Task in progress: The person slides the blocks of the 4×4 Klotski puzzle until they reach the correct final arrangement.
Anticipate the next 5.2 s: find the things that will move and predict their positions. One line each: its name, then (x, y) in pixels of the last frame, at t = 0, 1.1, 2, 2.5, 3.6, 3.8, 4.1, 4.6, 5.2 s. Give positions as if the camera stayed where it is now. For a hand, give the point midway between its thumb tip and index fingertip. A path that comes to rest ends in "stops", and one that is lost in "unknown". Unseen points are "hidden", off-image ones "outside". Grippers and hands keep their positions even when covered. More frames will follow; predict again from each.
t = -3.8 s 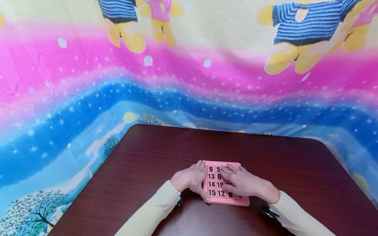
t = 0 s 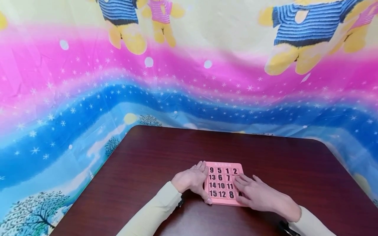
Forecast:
pink number 4 tile: hidden hidden hidden (239, 194) hidden hidden (238, 185) stops
pink number 8 tile: (232, 195) (232, 195) (232, 195) (232, 195) (232, 195) (232, 195) (231, 194) (235, 193) (240, 194)
right hand: (237, 191) (238, 198) (237, 190) (241, 208) unknown

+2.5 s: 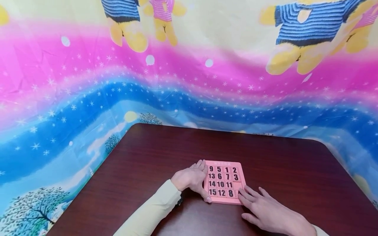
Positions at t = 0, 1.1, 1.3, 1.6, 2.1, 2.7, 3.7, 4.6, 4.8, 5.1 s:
pink number 4 tile: (239, 193) hidden hidden (238, 185) stops
pink number 8 tile: (231, 193) (231, 193) (231, 193) (231, 193) (234, 193) (240, 194) hidden hidden hidden hidden

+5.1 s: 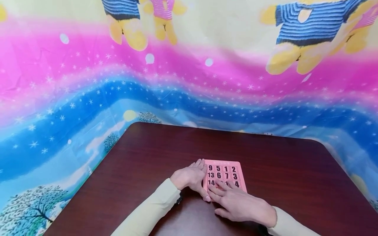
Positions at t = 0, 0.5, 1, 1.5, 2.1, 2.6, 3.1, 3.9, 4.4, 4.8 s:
pink number 15 tile: (213, 191) (219, 191) hidden hidden hidden hidden hidden (220, 192) stops
pink number 14 tile: (211, 182) (211, 182) (211, 182) (211, 183) (211, 186) (211, 186) (211, 186) (212, 191) stops
right hand: (213, 203) (219, 203) (222, 200) (215, 193) (218, 200) (217, 201) (217, 196) (218, 192) (216, 182) (216, 185)

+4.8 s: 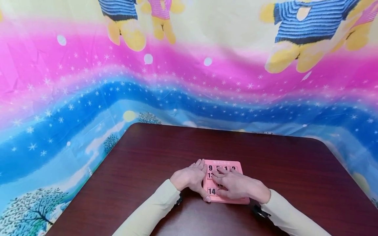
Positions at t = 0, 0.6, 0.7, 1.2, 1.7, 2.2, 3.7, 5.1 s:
right hand: (216, 185) (217, 185) (218, 186) (218, 190) (216, 185) (214, 176) (223, 181) (227, 179)

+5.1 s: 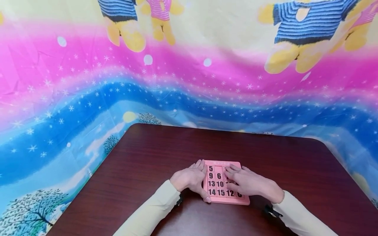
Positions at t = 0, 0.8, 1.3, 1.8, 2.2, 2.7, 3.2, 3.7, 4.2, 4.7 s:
pink number 1 tile: hidden (226, 170) (222, 169) (218, 169) stops
pink number 2 tile: (234, 169) (234, 169) (234, 169) (234, 169) (234, 169) (233, 170) (227, 169) stops
right hand: (227, 180) (231, 182) (225, 181) (224, 182) (235, 182) (237, 183) (229, 182) (232, 182) (233, 193) (231, 190)

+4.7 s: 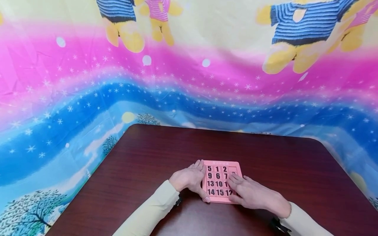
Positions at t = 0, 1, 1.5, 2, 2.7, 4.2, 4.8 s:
pink number 8 tile: hidden hidden hidden hidden (237, 192) (236, 184) (236, 184)
pink number 12 tile: (229, 193) (229, 193) (229, 193) (229, 193) (229, 193) (229, 192) (237, 193)
right hand: (230, 190) (232, 195) (233, 199) (230, 188) (235, 212) (226, 206) (236, 205)

